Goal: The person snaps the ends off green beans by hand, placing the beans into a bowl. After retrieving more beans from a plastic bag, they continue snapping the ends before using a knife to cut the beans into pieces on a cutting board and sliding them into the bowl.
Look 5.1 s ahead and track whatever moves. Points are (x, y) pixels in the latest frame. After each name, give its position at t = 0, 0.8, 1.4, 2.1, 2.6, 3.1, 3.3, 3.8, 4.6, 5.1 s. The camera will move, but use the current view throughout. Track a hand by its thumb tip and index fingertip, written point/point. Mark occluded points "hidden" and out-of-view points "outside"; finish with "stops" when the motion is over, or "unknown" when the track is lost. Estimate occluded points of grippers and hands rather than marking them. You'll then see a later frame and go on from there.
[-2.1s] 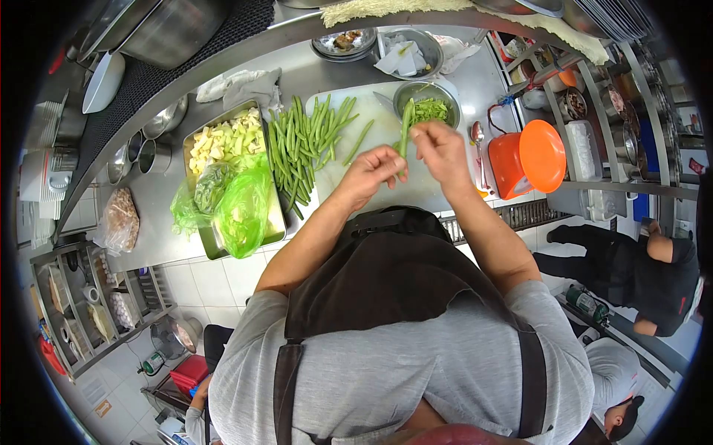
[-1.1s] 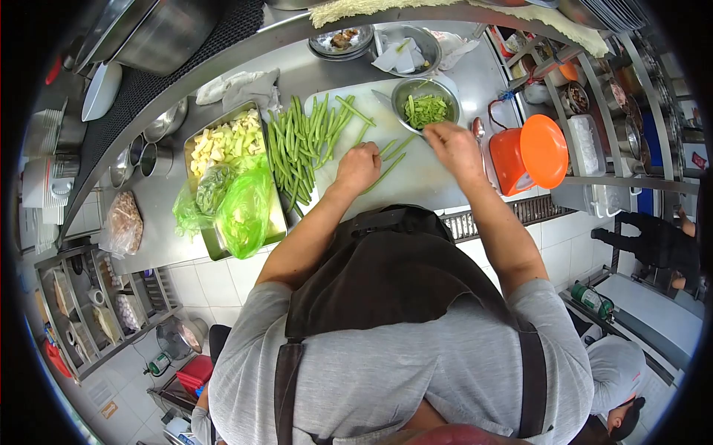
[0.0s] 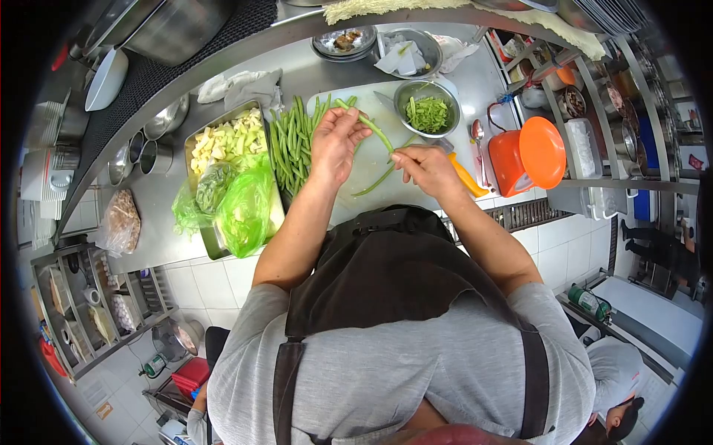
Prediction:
short green bean: (405, 144) (405, 144) (413, 146) (417, 133) (392, 128) (419, 126) (365, 105) hidden hidden hidden
long curved green bean: (377, 184) (377, 184) (377, 184) (377, 184) (377, 184) (377, 184) (377, 184) (403, 162) (403, 126) (399, 113)
left hand: (350, 109)/(349, 112) (342, 134)/(334, 127) (406, 155)/(403, 147) (411, 141)/(410, 137) (371, 110)/(370, 109) (397, 140)/(397, 147) (364, 126)/(363, 130) (398, 166)/(397, 158) (379, 111)/(379, 107) (367, 118)/(369, 117)
right hand: (399, 154)/(397, 157) (430, 124)/(431, 116) (445, 134)/(447, 131) (420, 135)/(420, 133) (412, 140)/(414, 134) (423, 122)/(423, 123) (407, 150)/(408, 144) (427, 143)/(426, 134) (419, 139)/(416, 140) (438, 132)/(431, 133)

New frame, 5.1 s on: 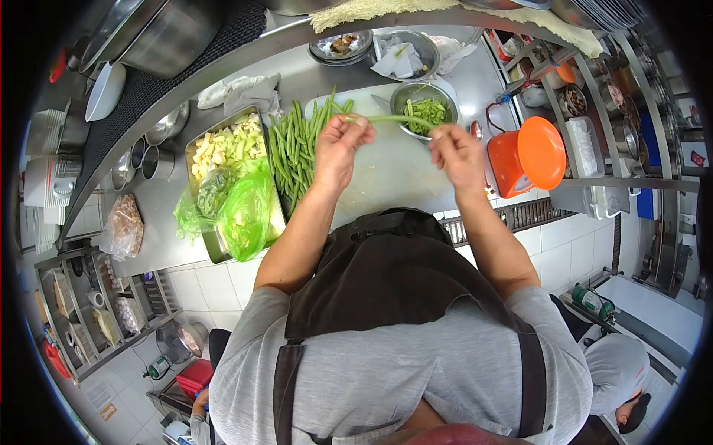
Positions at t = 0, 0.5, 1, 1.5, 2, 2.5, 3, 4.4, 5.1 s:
knife with orange handle: (381, 105) (381, 105) (381, 105) (381, 105) (381, 105) (381, 105) (381, 105) (415, 159) (435, 173)
steel bowl of green bean ends: (423, 110) (423, 110) (423, 110) (423, 110) (427, 108) (374, 125) (438, 59) (485, 71) (485, 71)
steel bowl with paper slips: (405, 55) (405, 55) (405, 55) (405, 55) (405, 55) (402, 63) (476, 67) hidden hidden
green bean: hidden hidden hidden hidden hidden hidden hidden (337, 153) (352, 156)
left hand: (362, 122)/(363, 122) (341, 141)/(338, 138) (363, 163)/(367, 158) (388, 118)/(384, 117) (398, 112)/(393, 105) (342, 143)/(335, 134) (401, 64)/(395, 53) (347, 203)/(349, 194) (329, 174)/(328, 170)
right hand: (433, 135)/(427, 137) (429, 125)/(432, 117) (437, 198)/(436, 188) (444, 213)/(444, 204) (460, 159)/(461, 149) (423, 70)/(428, 73) (476, 85)/(471, 91) (448, 201)/(452, 183) (449, 206)/(450, 196)

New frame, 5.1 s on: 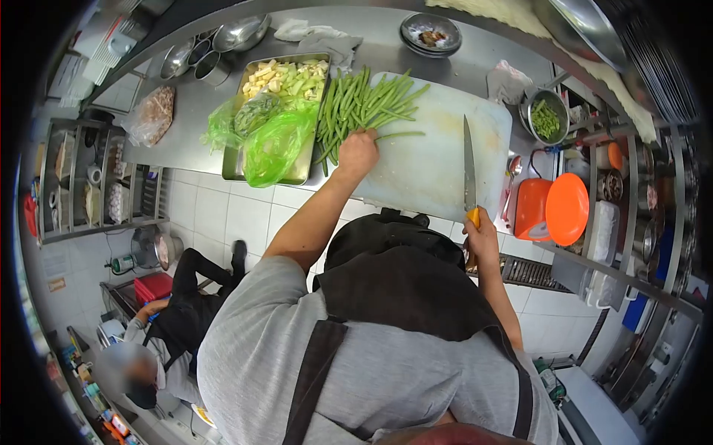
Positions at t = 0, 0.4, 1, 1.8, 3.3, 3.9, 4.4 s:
knife with orange handle: (470, 178) (472, 183) (469, 198) (466, 193) (464, 183) (471, 184) (466, 187)
green bean: (399, 135) (418, 142) (437, 159) (445, 158) (443, 160) hidden hidden
pair of green beans: hidden hidden hidden hidden (396, 117) (412, 125) (437, 157)
left hand: (371, 142)/(371, 138) (387, 150)/(388, 146) (408, 157)/(412, 150) (427, 158)/(431, 153) (432, 156)/(432, 148) (387, 134)/(389, 130) (415, 161)/(418, 155)
right hand: (467, 218)/(471, 211) (481, 215)/(475, 216) (487, 238)/(486, 231) (485, 231)/(486, 227) (483, 223)/(481, 222) (488, 225)/(487, 224) (485, 227)/(486, 227)

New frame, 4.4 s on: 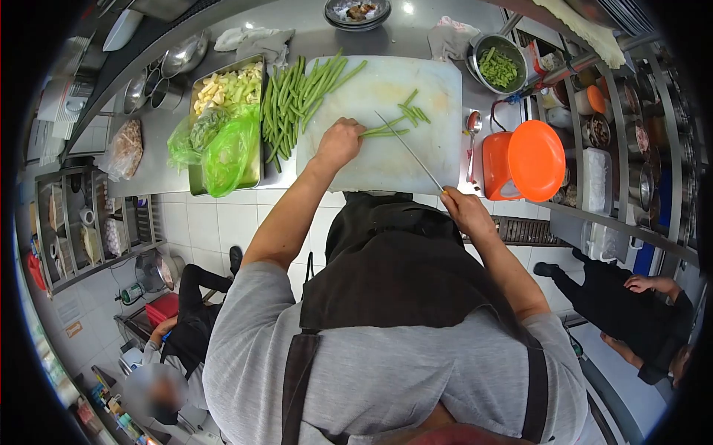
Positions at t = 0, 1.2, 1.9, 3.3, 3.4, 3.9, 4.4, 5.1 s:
knife with orange handle: (414, 156) (393, 169) (402, 148) (390, 163) (401, 156) (411, 156) (416, 154) (402, 145)
green bean: (350, 76) (350, 73) (380, 138) hidden hidden hidden hidden hidden
pair of green beans: hidden hidden hidden hidden hidden (303, 87) (378, 139) (371, 138)
left hand: (359, 139)/(362, 132) (338, 89)/(337, 83) (361, 146)/(361, 139) (325, 91)/(318, 87) (325, 92)/(319, 88) (306, 100)/(303, 95) (370, 144)/(367, 135) (357, 157)/(357, 146)
right hand: (442, 194)/(445, 194) (424, 198)/(428, 197) (436, 196)/(438, 189) (423, 201)/(429, 202) (430, 197)/(435, 199) (441, 198)/(443, 196) (443, 196)/(445, 196) (439, 191)/(441, 184)

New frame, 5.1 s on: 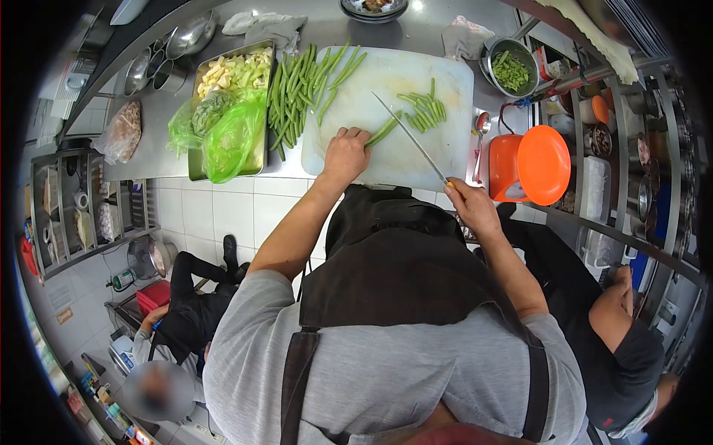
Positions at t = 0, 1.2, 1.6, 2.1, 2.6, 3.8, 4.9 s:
knife with orange handle: (413, 140) (410, 153) (401, 165) (410, 140) (423, 148) (407, 138) (417, 146)
green bean: (326, 106) (326, 106) (326, 104) (383, 132) (389, 129) hidden hidden
pair of green beans: (349, 68) (349, 68) (349, 68) (349, 68) (349, 68) (377, 130) (383, 130)
left hand: (366, 149)/(366, 138) (375, 139)/(379, 130) (325, 123)/(318, 117) (365, 142)/(363, 140) (366, 116)/(365, 107) (362, 151)/(361, 139) (358, 114)/(359, 104)
right hand: (448, 189)/(450, 181) (441, 190)/(444, 190) (438, 196)/(439, 192) (446, 188)/(448, 183) (452, 192)/(455, 192) (445, 187)/(447, 179) (446, 192)/(448, 189)

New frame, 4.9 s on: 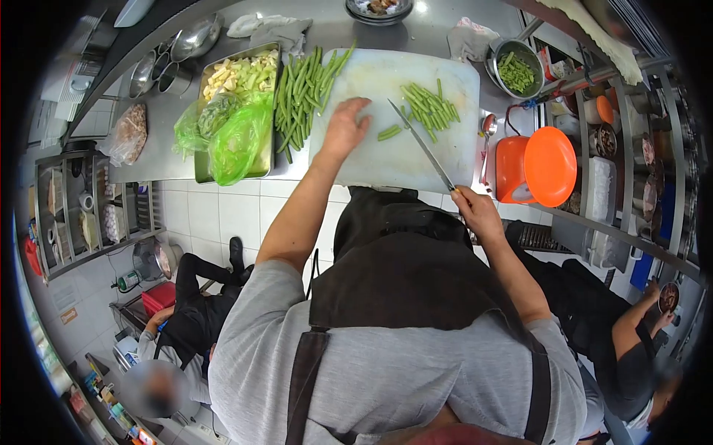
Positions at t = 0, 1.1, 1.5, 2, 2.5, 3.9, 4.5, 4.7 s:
knife with orange handle: (424, 148) (430, 155) (431, 156) (432, 157) (437, 156) (430, 154) (416, 155) (427, 151)
pair of green beans: hidden (386, 103) (377, 102) (386, 93) (384, 90) (392, 141) (398, 139) (391, 144)
left hand: (365, 116)/(366, 106) (367, 115)/(366, 110) (365, 96)/(364, 92) (375, 109)/(371, 100) (372, 106)/(372, 95) (376, 153)/(377, 144) (382, 149)/(384, 140) (370, 140)/(369, 132)

